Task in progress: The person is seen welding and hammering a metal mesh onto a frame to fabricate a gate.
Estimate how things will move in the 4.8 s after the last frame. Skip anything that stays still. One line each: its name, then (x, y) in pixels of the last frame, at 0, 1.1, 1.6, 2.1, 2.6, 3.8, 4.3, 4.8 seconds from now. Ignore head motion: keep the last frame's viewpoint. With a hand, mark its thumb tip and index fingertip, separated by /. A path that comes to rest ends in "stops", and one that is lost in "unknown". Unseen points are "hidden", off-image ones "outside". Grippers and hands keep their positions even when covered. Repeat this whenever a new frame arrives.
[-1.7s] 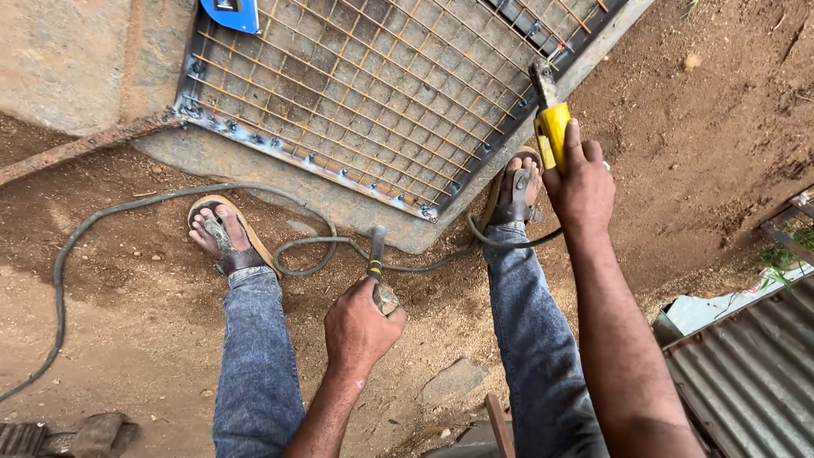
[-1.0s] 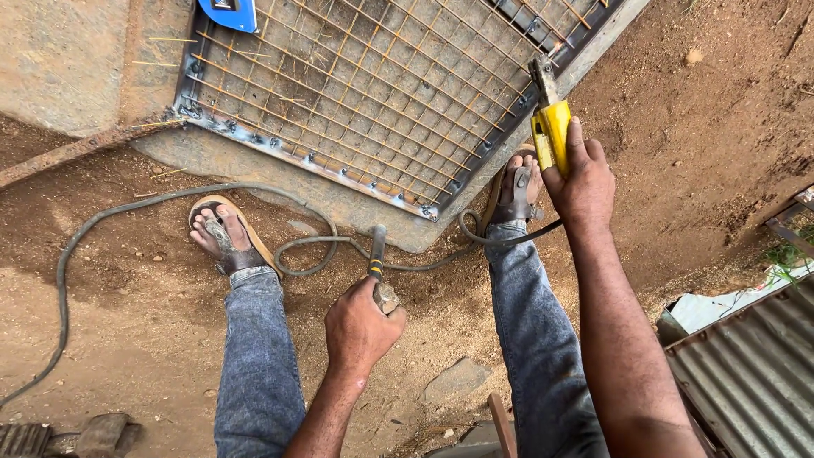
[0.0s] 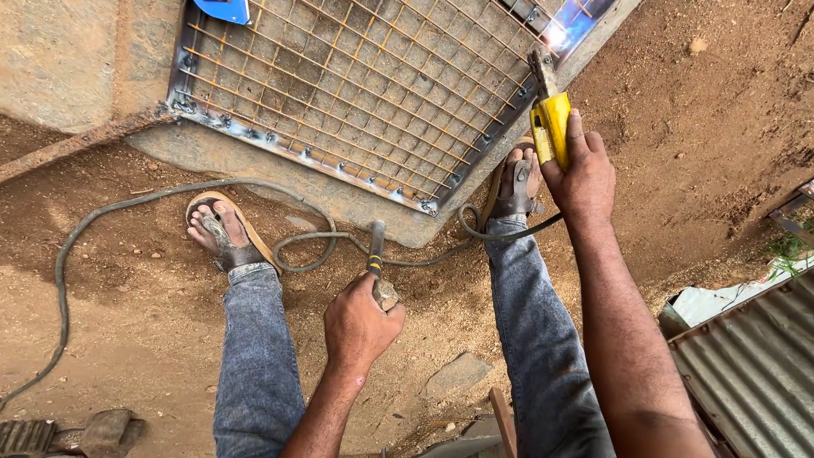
yellow welding electrode holder: (549, 114) (523, 140) (390, 209) (599, 378) (427, 380) (490, 314) (444, 392) (452, 412)
hammer with grey and yellow handle: (375, 263) (360, 267) (338, 281) (312, 273) (360, 287) (403, 326) (349, 271) (307, 230)
left hand: (397, 307)/(376, 284) (376, 302)/(359, 286) (368, 316)/(350, 301) (323, 324)/(322, 302) (369, 310)/(358, 285) (374, 338)/(372, 319) unknown
right hand: (535, 156)/(577, 109) (521, 183)/(547, 137) (417, 233)/(425, 198) (585, 382)/(606, 374) (420, 397)/(431, 383) (457, 319)/(472, 315) (439, 352)/(444, 357) (436, 343)/(443, 341)

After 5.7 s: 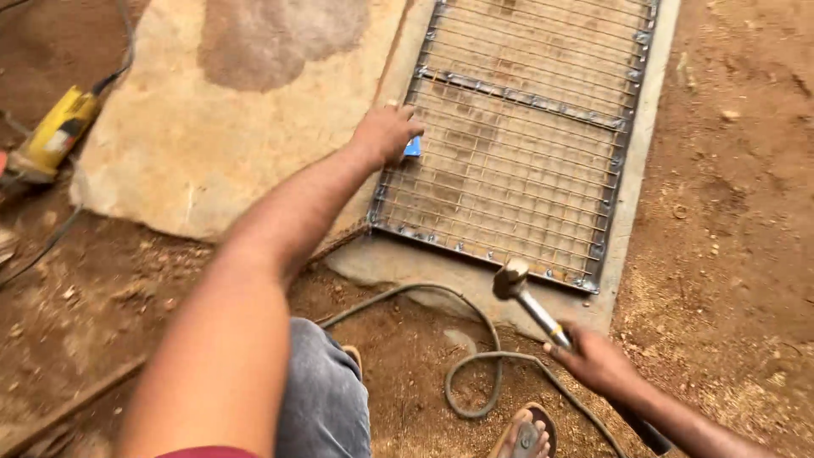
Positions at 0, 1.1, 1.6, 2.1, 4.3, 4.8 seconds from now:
hammer with grey and yellow handle: (560, 337) (449, 168) (434, 170) (493, 214) (455, 227) (523, 270)
blue tape measure: (411, 145) hidden (277, 164) (271, 156) stops
long rusty metal bar: (108, 385) (108, 385) (108, 385) (191, 277) (154, 285) (154, 285)
left hand: (402, 147)/(413, 129) (293, 68)/(284, 53) (284, 171)/(271, 150) (309, 227)/(300, 209) unknown
right hand: (548, 343)/(552, 330) (445, 189)/(459, 157) (433, 192)/(440, 165) (484, 216)/(503, 195) (456, 243)/(464, 228) (518, 286)/(537, 274)

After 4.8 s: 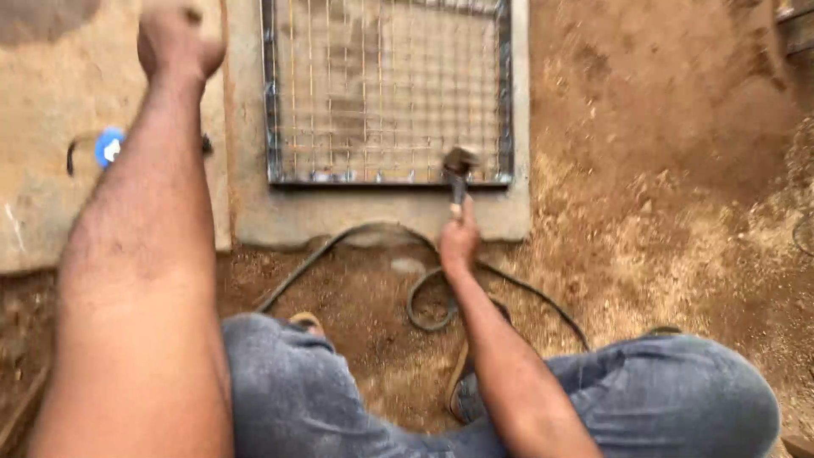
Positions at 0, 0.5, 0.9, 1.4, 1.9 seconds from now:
hammer with grey and yellow handle: (458, 193) (503, 180) (487, 143) (531, 26) (548, 21)
left hand: (210, 31)/(199, 30) (203, 44)/(192, 23) (173, 77)/(158, 54) (253, 228)/(243, 212) (324, 327)/(324, 312)
right hand: (458, 211)/(472, 194) (502, 185)/(513, 170) (486, 152)/(498, 135) (528, 62)/(541, 34) (534, 53)/(548, 37)

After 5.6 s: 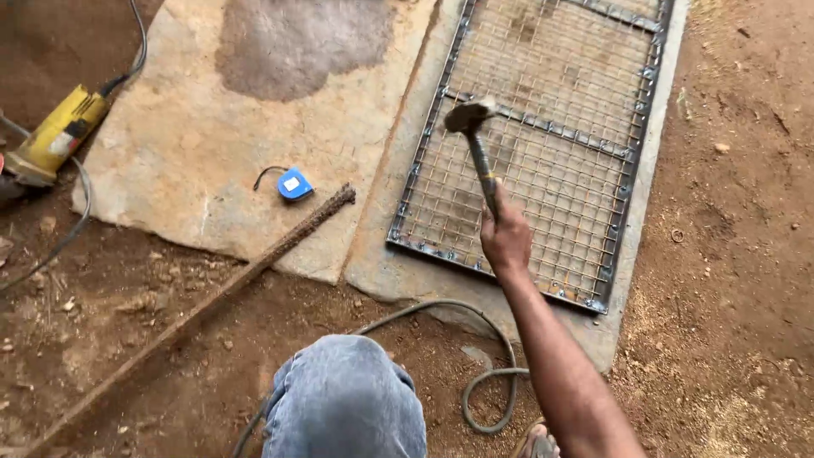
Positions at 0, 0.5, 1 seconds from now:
hammer with grey and yellow handle: (483, 168) (467, 224) (522, 211)
right hand: (483, 214)/(492, 183) (481, 255)/(490, 225) (524, 238)/(536, 221)

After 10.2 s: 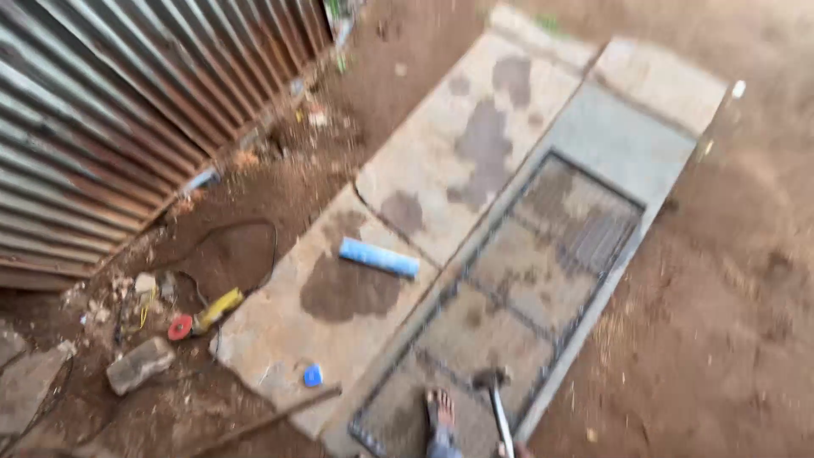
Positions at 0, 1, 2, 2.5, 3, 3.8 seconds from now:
hammer with grey and yellow handle: (500, 415) (457, 333) (455, 335) (467, 301) (466, 290) (475, 283)
right hand: (500, 424)/(505, 418) (457, 349)/(460, 334) (457, 355)/(460, 340) (464, 322)/(471, 307) (472, 309)/(476, 294) (475, 303)/(480, 291)

